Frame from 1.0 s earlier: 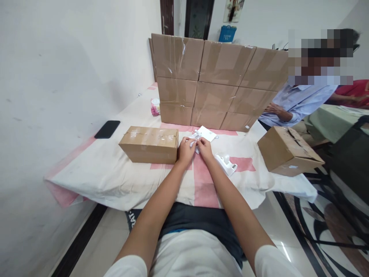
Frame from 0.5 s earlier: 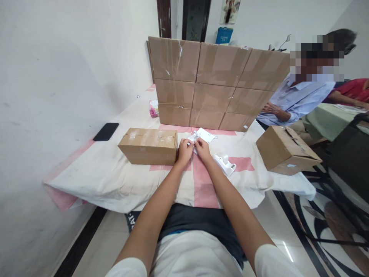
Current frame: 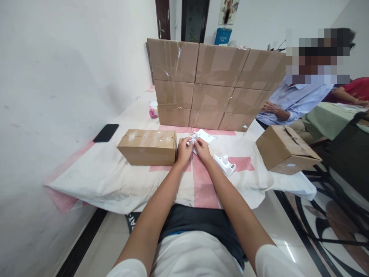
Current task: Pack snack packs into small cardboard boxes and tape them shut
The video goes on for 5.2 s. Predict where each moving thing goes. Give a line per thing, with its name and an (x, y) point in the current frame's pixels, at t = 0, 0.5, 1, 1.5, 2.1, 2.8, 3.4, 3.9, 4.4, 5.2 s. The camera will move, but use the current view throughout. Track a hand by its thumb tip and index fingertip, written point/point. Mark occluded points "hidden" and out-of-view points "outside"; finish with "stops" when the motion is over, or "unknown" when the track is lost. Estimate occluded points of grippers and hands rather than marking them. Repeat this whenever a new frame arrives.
right hand: (194, 141)/(194, 144) (194, 142)/(194, 145) (196, 141)/(196, 145) (201, 138)/(201, 142) (198, 143)/(197, 143) (194, 142)/(193, 142) stops

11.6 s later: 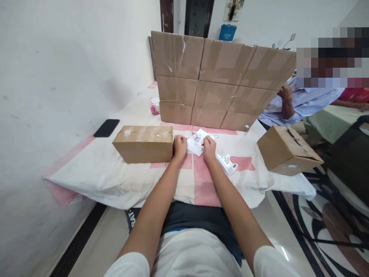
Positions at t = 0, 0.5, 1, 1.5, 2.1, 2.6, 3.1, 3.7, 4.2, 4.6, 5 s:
left hand: (185, 139)/(186, 141) (190, 139)/(190, 141) (190, 139)/(190, 141) (189, 140)/(190, 142) (183, 139)/(184, 141) (185, 139)/(186, 141) (187, 139)/(188, 141) (189, 140)/(190, 142) (194, 140)/(195, 142) (195, 140)/(195, 143) (193, 141)/(193, 146)
right hand: (204, 141)/(204, 145) (198, 140)/(197, 140) (196, 141)/(194, 141) (197, 141)/(196, 143) (203, 139)/(202, 142) (194, 147)/(193, 148) (194, 143)/(192, 141) (196, 142)/(196, 144) (200, 137)/(198, 141) stops

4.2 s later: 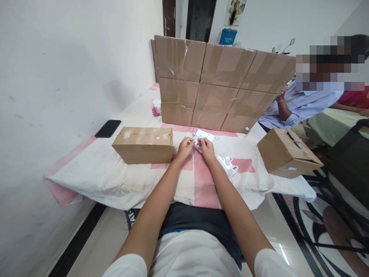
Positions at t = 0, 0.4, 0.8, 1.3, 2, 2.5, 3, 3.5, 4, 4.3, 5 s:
white paper sheet with tape scraps: (203, 141) (206, 142) (206, 144) (204, 144) (206, 142) (207, 146) (212, 146) stops
left hand: (195, 141)/(195, 143) (195, 141)/(196, 145) (193, 142)/(193, 147) (189, 140)/(191, 143) (194, 141)/(195, 144) (196, 142)/(197, 141) (193, 139)/(193, 141) (191, 135)/(191, 137) (188, 134)/(189, 137) (191, 136)/(192, 139) (190, 136)/(192, 140)
right hand: (201, 138)/(198, 142) (200, 138)/(199, 141) (201, 138)/(201, 142) (202, 139)/(201, 140) (196, 142)/(197, 145) (202, 138)/(200, 143) (196, 141)/(195, 141) (191, 147)/(190, 147) (193, 145)/(193, 146) (194, 144)/(196, 146) (201, 140)/(199, 140)

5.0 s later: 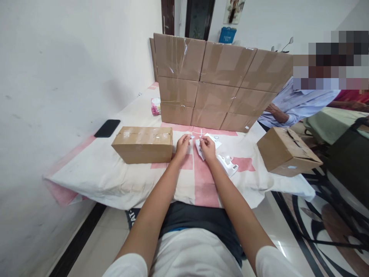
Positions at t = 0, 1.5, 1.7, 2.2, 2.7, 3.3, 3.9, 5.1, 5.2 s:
long taped cardboard box: (144, 145) (144, 145) (144, 144) (149, 142) (150, 142) (151, 141) (151, 142) (146, 144) (146, 145)
small strip of tape: (196, 138) (184, 142) (178, 144) (176, 141) (177, 143) (178, 142) (177, 142) (174, 144) (174, 144)
left hand: (190, 135)/(192, 139) (141, 140)/(143, 138) (126, 146)/(123, 142) (127, 150)/(124, 147) (130, 150)/(129, 148) (131, 151)/(131, 148) (131, 151)/(131, 149) (119, 150)/(119, 146) (118, 150)/(119, 146)
right hand: (201, 139)/(199, 139) (186, 138)/(183, 144) (178, 138)/(176, 144) (175, 143)/(173, 143) (179, 141)/(177, 148) (179, 141)/(178, 143) (179, 142)/(178, 144) unknown

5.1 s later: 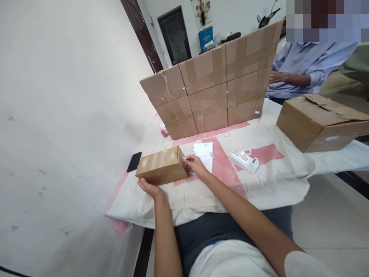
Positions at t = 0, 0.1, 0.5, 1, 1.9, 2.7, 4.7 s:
long taped cardboard box: (162, 166) (162, 167) (163, 165) (164, 165) (164, 167) (164, 166) (267, 189)

